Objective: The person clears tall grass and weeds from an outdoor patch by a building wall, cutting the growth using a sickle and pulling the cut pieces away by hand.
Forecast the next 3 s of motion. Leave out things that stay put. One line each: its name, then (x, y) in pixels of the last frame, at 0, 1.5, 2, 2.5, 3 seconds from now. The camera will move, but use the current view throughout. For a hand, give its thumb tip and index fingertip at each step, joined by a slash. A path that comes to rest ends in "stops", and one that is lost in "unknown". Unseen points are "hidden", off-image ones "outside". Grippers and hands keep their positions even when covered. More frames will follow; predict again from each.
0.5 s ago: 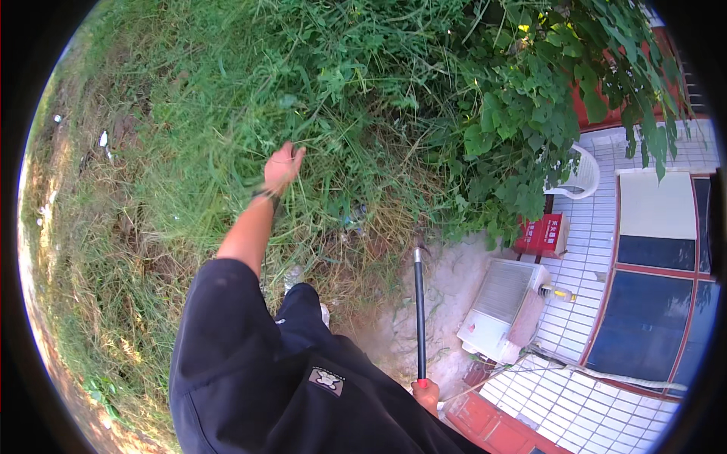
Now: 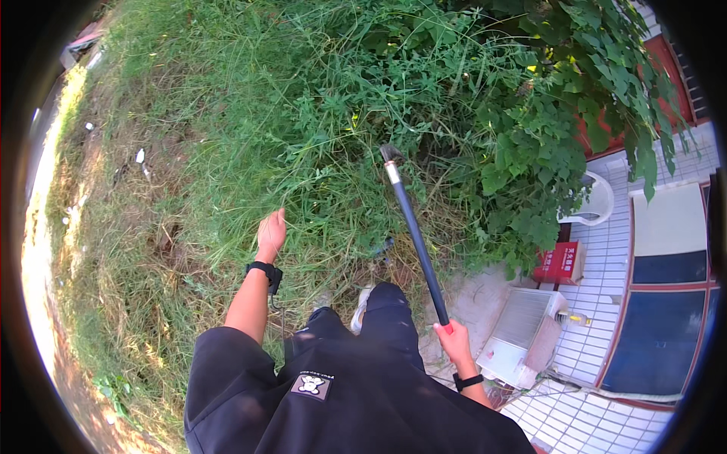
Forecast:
long-handled sickle with black shaft and red grip: (417, 238) (406, 284) (352, 353) (258, 335) (148, 247)
left hand: (281, 210)/(279, 220) (266, 234)/(262, 231) (229, 346)/(225, 342) (183, 358)/(182, 357) (126, 336)/(127, 336)
right hand: (435, 326)/(441, 334) (422, 354)/(427, 363) (374, 405)/(380, 405) (311, 393)/(319, 393) (180, 310)/(188, 313)

